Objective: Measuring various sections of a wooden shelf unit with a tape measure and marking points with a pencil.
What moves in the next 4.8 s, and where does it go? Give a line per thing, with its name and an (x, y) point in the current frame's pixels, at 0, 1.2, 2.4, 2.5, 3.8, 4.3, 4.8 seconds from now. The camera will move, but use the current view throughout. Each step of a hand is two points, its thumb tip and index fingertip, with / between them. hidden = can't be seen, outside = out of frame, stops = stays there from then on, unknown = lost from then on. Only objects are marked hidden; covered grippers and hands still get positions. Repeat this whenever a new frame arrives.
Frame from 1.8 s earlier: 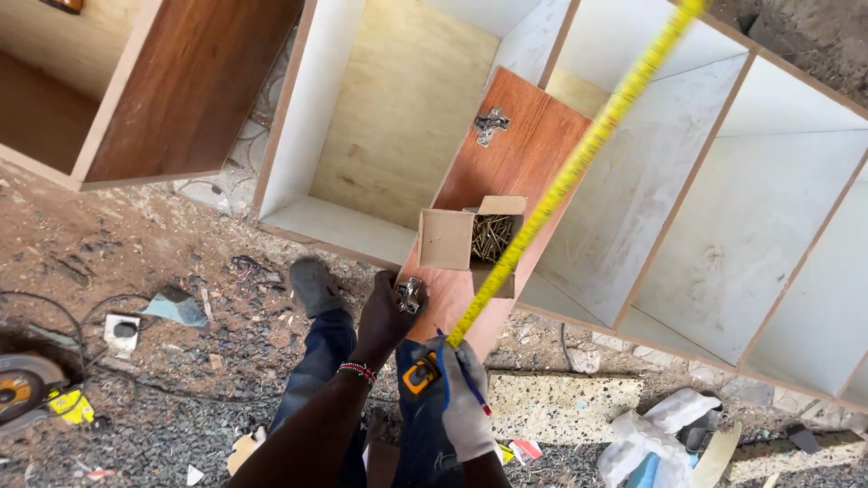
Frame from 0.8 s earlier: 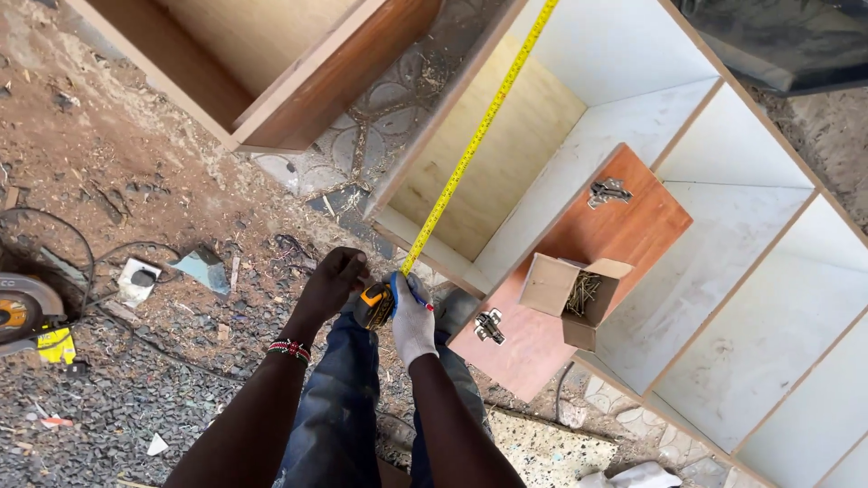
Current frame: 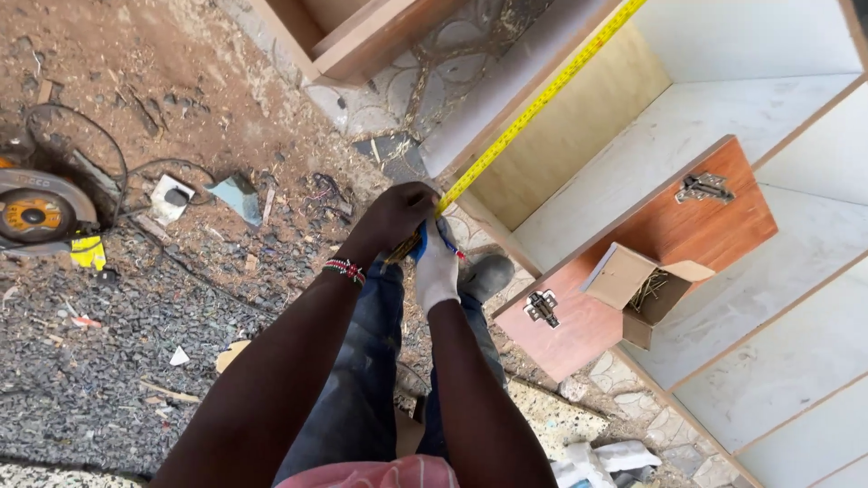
orange and black tape measure with yellow blade: (403, 245) (397, 240) (408, 253) (428, 274) (572, 390) (529, 356) (514, 344)
blue pencil with red end: (449, 240) (446, 239) (453, 256) (478, 287) (612, 409) (564, 366) (549, 356)
reddish wooden cabinet door with hinges: (637, 258) (637, 258) (637, 258) (637, 258) (612, 249) (550, 182) (541, 172)
open cardboard box of screws: (647, 290) (647, 290) (647, 290) (647, 290) (611, 275) (538, 204) (522, 188)
left hand: (433, 192)/(440, 198) (430, 194)/(437, 197) (450, 205)/(447, 216) (466, 211)/(463, 232) (488, 276)/(467, 286) (423, 225)/(397, 244) (416, 213)/(392, 220)
right hand: (415, 240)/(419, 213) (426, 209)/(422, 201) (432, 250)/(433, 223) (456, 272)/(454, 248) (609, 366)/(582, 367) (550, 344)/(545, 324) (535, 343)/(538, 318)

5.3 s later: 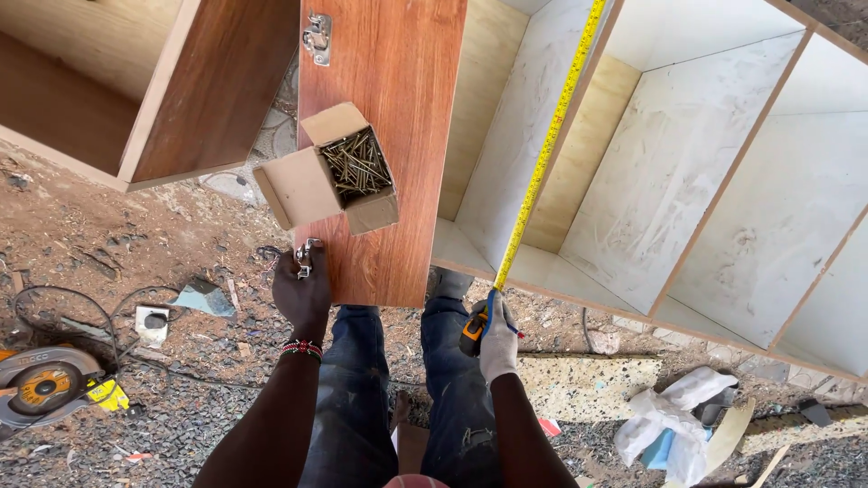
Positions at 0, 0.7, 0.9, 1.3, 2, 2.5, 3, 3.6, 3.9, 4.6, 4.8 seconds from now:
orange and black tape measure with yellow blade: (475, 329) (451, 321) (450, 320) (450, 318) (447, 319) (447, 318) (447, 335) outside outside outside outside
blue pencil with red end: (513, 327) (489, 319) (489, 320) (487, 318) (485, 317) (484, 315) (504, 315) outside outside outside hidden
reddish wooden cabinet door with hinges: (376, 142) (373, 172) (373, 178) (373, 180) (380, 179) (379, 179) (349, 188) stops
left hand: (320, 244)/(309, 267) (320, 240)/(306, 260) (320, 239)/(306, 259) (320, 238)/(306, 255) (326, 250)/(298, 256) (327, 250)/(299, 259) (315, 415)/(309, 434) outside outside outside outside
right hand: (494, 331)/(495, 291) (477, 325)/(475, 286) (476, 313)/(467, 289) (472, 292)/(452, 300) (473, 288)/(450, 300) (470, 287)/(451, 296) (464, 298)/(452, 291) outside outside outside unknown

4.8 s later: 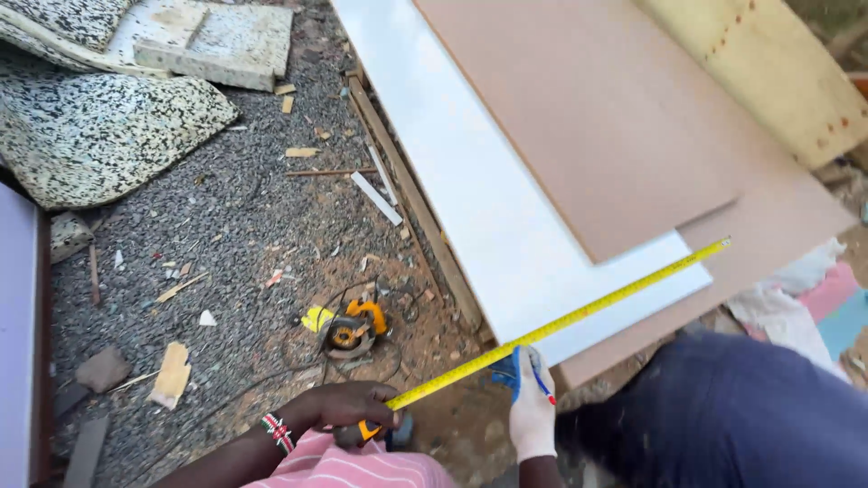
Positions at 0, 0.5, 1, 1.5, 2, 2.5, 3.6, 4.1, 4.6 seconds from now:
orange and black tape measure with yellow blade: (361, 431) (446, 356) (475, 392) (454, 410) (443, 441) (441, 453) (445, 445) (444, 440) (452, 436)
blue pencil with red end: (541, 381) (740, 306) (750, 277) (709, 289) (718, 289) (714, 286) (707, 285) (712, 283) hidden
left hand: (395, 427)/(391, 425) (473, 350)/(475, 356) (508, 383)/(510, 390) (463, 422)/(464, 426) (472, 426)/(482, 396) (490, 414)/(499, 406) (508, 399)/(509, 416) stops
right hand: (524, 356)/(517, 352) (719, 282)/(738, 277) (738, 273)/(735, 264) (709, 286)/(704, 281) (720, 289)/(713, 283) (738, 297)/(720, 276) (718, 284)/(716, 280) (726, 306)/(723, 302) (721, 280)/(713, 288)

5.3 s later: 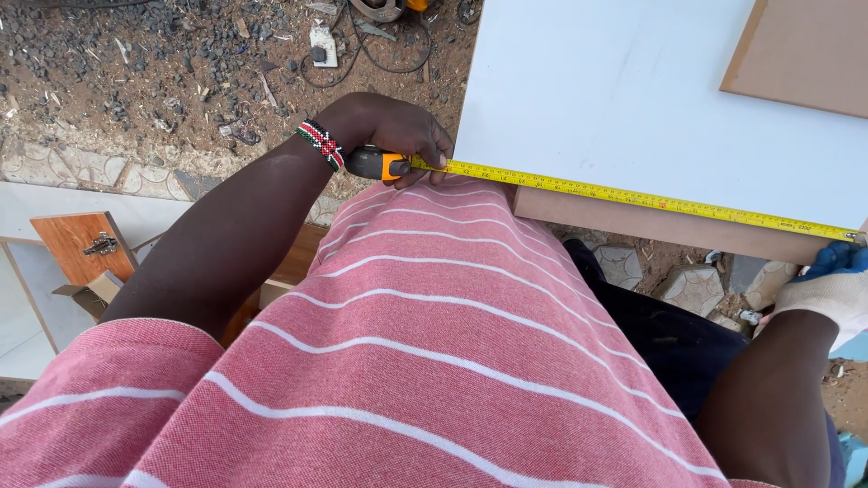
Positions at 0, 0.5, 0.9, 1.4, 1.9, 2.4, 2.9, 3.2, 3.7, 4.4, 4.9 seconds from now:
orange and black tape measure with yellow blade: (378, 165) (375, 166) (373, 168) (373, 170) (373, 169) (371, 180) (232, 58) outside outside hidden hidden
blue pencil with red end: hidden hidden hidden hidden hidden hidden hidden (574, 9) outside outside hidden
left hand: (443, 171)/(433, 183) (439, 174)/(430, 184) (439, 177)/(428, 185) (432, 174)/(428, 187) (432, 173)/(428, 187) (424, 166)/(428, 180) (302, 22)/(294, 50) outside outside unknown
right hand: (867, 253)/(854, 253) (860, 253)/(849, 258) (856, 246)/(846, 261) (846, 246)/(835, 275) (855, 248)/(837, 273) outside (862, 226)/(859, 193) outside outside unknown

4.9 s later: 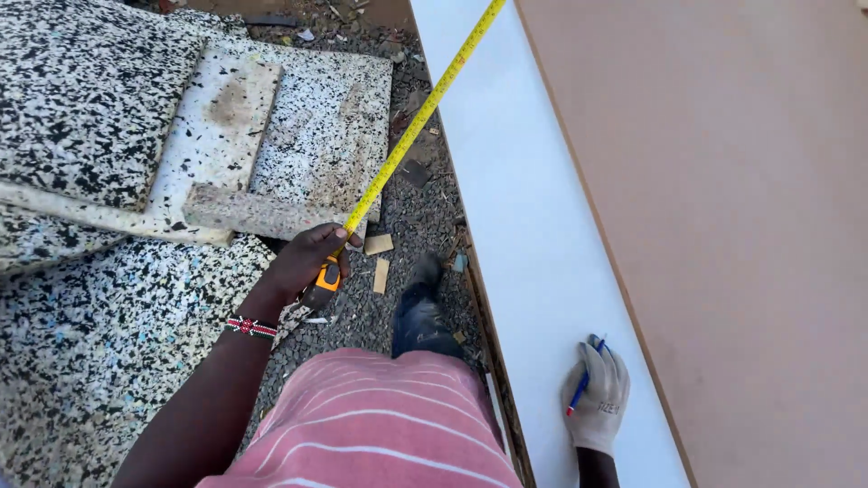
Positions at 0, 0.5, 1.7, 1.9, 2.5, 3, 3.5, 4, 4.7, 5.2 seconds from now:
orange and black tape measure with yellow blade: (323, 283) (360, 156) (387, 42) (381, 45) (394, 40) (365, 40) (364, 40) (362, 50) (364, 46) (372, 30)
blue pencil with red end: (583, 381) (507, 134) outside outside (533, 37) (532, 41) (535, 42) (535, 54) (538, 52) (541, 59)
large brown MDF board: (732, 217) (732, 217) (672, 95) (671, 94) (680, 136) (668, 128) stops
left hand: (344, 233)/(358, 247) (376, 114)/(386, 134) (410, 16)/(414, 40) (402, 22)/(410, 43) (429, 29)/(427, 50) (406, 35)/(401, 56) (403, 36)/(398, 53) (402, 39)/(405, 63) (408, 35)/(411, 59) (412, 22)/(414, 40)
right hand: (584, 364)/(583, 345) (504, 125)/(498, 113) outside outside (516, 39)/(522, 26) (513, 42)/(522, 26) (514, 47)/(523, 25) (514, 57)/(523, 39) (517, 59)/(525, 36) (523, 67)/(529, 43)

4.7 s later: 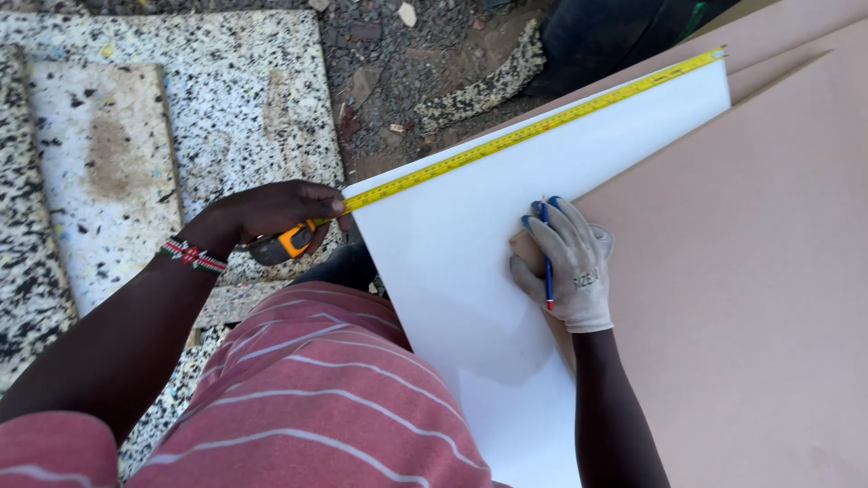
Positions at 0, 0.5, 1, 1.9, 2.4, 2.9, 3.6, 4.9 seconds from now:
orange and black tape measure with yellow blade: (285, 244) (291, 235) (287, 226) (290, 224) (292, 225) (291, 227) (290, 225) outside
blue pencil with red end: (547, 255) (551, 256) (552, 256) (553, 257) (554, 258) (554, 256) (553, 251) outside
left hand: (346, 205)/(357, 221) (348, 201)/(357, 225) (346, 202)/(355, 225) (346, 204)/(368, 205) (348, 204)/(371, 207) (349, 203)/(366, 221) (348, 200)/(363, 218) (506, 487)/(480, 484)
right hand: (515, 256)/(528, 221) (524, 256)/(533, 221) (523, 258)/(532, 223) (521, 260)/(533, 224) (523, 262)/(534, 225) (524, 262)/(536, 221) (521, 256)/(535, 217) outside

